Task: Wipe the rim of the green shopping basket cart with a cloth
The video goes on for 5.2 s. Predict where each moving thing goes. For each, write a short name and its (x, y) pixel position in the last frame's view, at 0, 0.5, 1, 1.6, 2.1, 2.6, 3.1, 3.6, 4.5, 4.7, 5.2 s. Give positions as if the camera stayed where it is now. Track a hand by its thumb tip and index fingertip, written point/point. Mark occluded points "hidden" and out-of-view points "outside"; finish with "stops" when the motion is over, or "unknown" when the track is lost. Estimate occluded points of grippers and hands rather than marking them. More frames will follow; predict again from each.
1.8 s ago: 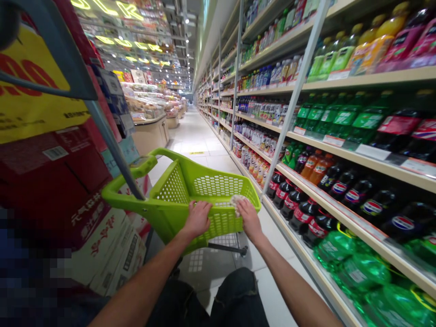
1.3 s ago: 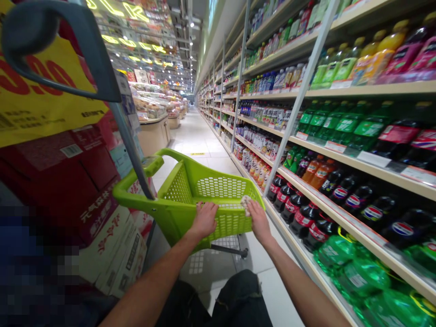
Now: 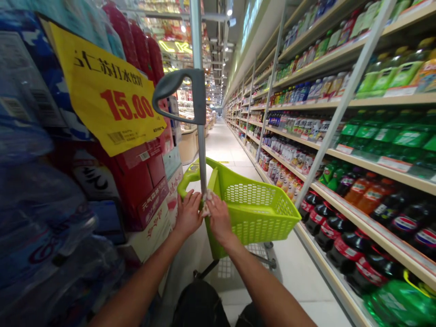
green shopping basket cart: (240, 211) (241, 210) (247, 210) (250, 204) (249, 202) (250, 199) (253, 201) (255, 203) (246, 203) stops
small whitish wiping cloth: (206, 203) (206, 134) (212, 153) (235, 204) (261, 206) (249, 210) (245, 198) (250, 197) (262, 200) (230, 190) (222, 189)
left hand: (201, 210)/(204, 193) (198, 208)/(205, 192) (197, 206)/(202, 188) (220, 208)/(220, 199) (228, 194)/(229, 184) (240, 198)/(238, 188) (241, 195)/(237, 183) (241, 197)/(242, 188) (255, 206)/(262, 198) (231, 196)/(236, 190) (223, 196)/(229, 191)
right hand: (214, 211)/(207, 200) (216, 151)/(205, 141) (220, 163)/(211, 155) (237, 214)/(231, 201) (267, 212)/(257, 202) (252, 215)/(241, 204) (254, 203)/(248, 193) (259, 205)/(252, 189) (272, 205)/(277, 188) (273, 204)/(275, 189) (267, 201)/(267, 191)

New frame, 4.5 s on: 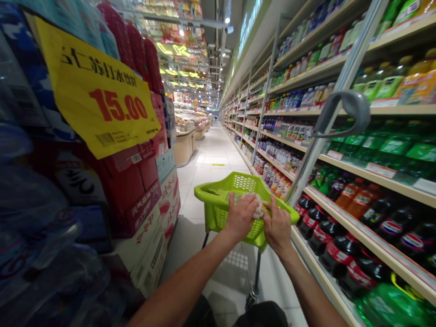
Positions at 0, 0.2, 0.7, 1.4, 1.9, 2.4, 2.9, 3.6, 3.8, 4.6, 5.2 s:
green shopping basket cart: (240, 209) (240, 209) (239, 208) (241, 207) (240, 207) (242, 206) (245, 204) (236, 213) (235, 217) (238, 223) (241, 221)
small whitish wiping cloth: (256, 205) (224, 195) (216, 194) (225, 199) (214, 195) (226, 200) (240, 209) (269, 219) (237, 216) (236, 215) (216, 216)
left hand: (249, 212)/(256, 203) (225, 201)/(230, 195) (217, 202)/(222, 196) (220, 206)/(227, 201) (216, 201)/(221, 196) (219, 203)/(226, 197) (236, 216)/(243, 210) (260, 225)/(269, 219) (233, 223)/(240, 214) (237, 226)/(236, 210) (208, 219)/(216, 213)
right hand: (266, 211)/(271, 194) (267, 210)/(268, 195) (261, 207)/(261, 196) (247, 206)/(245, 198) (254, 207)/(250, 200) (257, 207)/(253, 201) (280, 202)/(272, 200) (302, 218)/(292, 217) (294, 217)/(292, 215) (239, 216)/(243, 215) (258, 225)/(258, 223)

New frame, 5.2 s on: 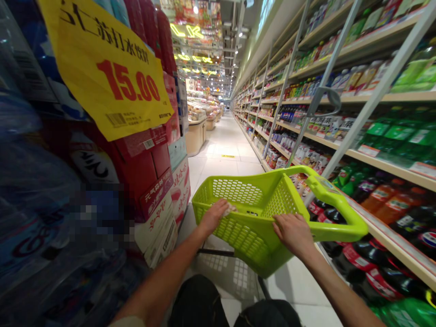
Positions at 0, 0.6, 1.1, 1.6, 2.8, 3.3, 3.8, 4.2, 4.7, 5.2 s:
green shopping basket cart: (255, 216) (255, 216) (254, 215) (250, 212) (248, 210) (247, 211) (246, 213) (247, 212) (249, 215) (256, 216)
small whitish wiping cloth: (228, 208) (200, 202) (229, 208) (268, 215) (305, 224) (328, 231) (316, 227) (294, 220) (264, 225) (247, 238)
left hand: (220, 211)/(228, 205) (198, 209)/(204, 198) (220, 215)/(230, 205) (254, 220)/(266, 211) (295, 228)/(296, 212) (239, 224)/(240, 204) (239, 227)/(242, 207) (240, 230)/(244, 208) (236, 232)/(243, 210) (222, 228)/(232, 209)
right hand: (274, 222)/(275, 220) (271, 220)/(273, 220) (270, 221)/(267, 214) (311, 219)/(305, 207) (312, 241)/(315, 221) (327, 237)/(328, 221) (317, 239)/(315, 224) (297, 235)/(289, 221) (267, 242)/(258, 232) (246, 247)/(238, 241)

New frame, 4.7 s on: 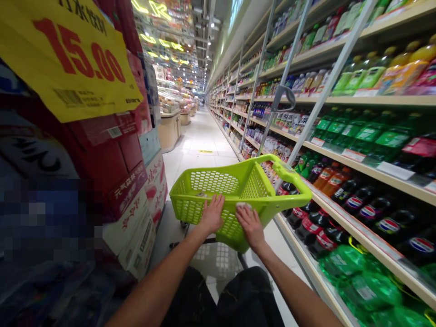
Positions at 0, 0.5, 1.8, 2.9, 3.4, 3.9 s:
green shopping basket cart: (228, 200) (235, 200) (237, 190) (235, 191) (232, 193) (230, 191)
small whitish wiping cloth: (241, 208) (227, 222) (219, 212) (242, 216) (266, 203) (306, 179)
left hand: (217, 217)/(223, 197) (203, 216)/(212, 198) (198, 208)/(206, 194) (222, 211)/(229, 195) (227, 213)/(233, 196) (228, 217)/(231, 198)
right hand: (244, 221)/(236, 214) (227, 229)/(219, 226) (219, 217)/(211, 214) (244, 218)/(236, 214) (271, 211)/(263, 202) (302, 191)/(300, 179)

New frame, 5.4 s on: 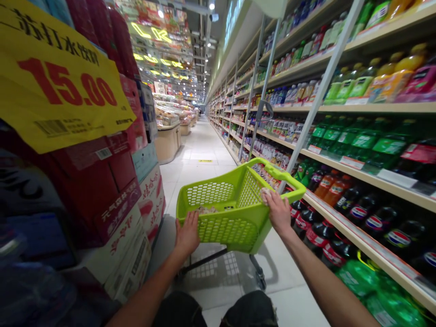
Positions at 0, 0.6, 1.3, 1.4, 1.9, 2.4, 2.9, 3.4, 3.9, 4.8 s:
green shopping basket cart: (230, 209) (236, 207) (237, 202) (236, 201) (243, 201) (243, 200) (240, 201) (238, 202) (240, 202) (242, 201)
small whitish wiping cloth: (266, 195) (261, 201) (230, 215) (226, 228) (225, 230) (233, 233) (250, 233) (264, 232) (251, 235) (242, 235)
left hand: (196, 234)/(198, 212) (190, 238)/(190, 217) (201, 247)/(208, 226) (207, 247)/(215, 228) (210, 240)/(220, 226) (216, 243)/(228, 230) (217, 246)/(228, 233) (215, 252)/(225, 235) (215, 256)/(227, 234) (219, 253)/(229, 234)
right hand: (266, 205)/(258, 196) (266, 210)/(257, 201) (235, 222)/(227, 216) (231, 233)/(222, 227) (232, 245)/(224, 234) (242, 245)/(233, 236) (257, 244)/(246, 233) (262, 245)/(254, 231) (258, 251)/(249, 237) (250, 252)/(239, 240)

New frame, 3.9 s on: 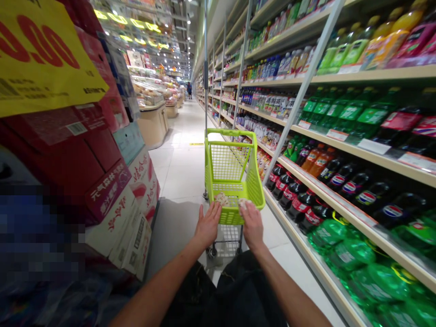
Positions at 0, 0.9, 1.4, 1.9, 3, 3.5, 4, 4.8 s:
green shopping basket cart: (233, 177) (234, 176) (235, 181) (237, 179) (236, 178) (234, 181) (231, 184) (230, 191)
small whitish wiping cloth: (243, 205) (235, 206) (233, 231) (243, 213) (256, 212) (258, 202) (247, 208) (257, 209)
left hand: (211, 225)/(222, 207) (215, 222)/(223, 207) (207, 220)/(217, 205) (219, 223)/(228, 208) (211, 212)/(217, 197) (207, 219)/(215, 201) (219, 229)/(223, 210) (238, 242)/(243, 223)
right hand: (250, 218)/(242, 207) (242, 219)/(233, 210) (234, 232)/(226, 225) (245, 225)/(239, 217) (261, 222)/(255, 210) (256, 212)/(249, 203) (246, 217)/(240, 206) (263, 218)/(256, 208)

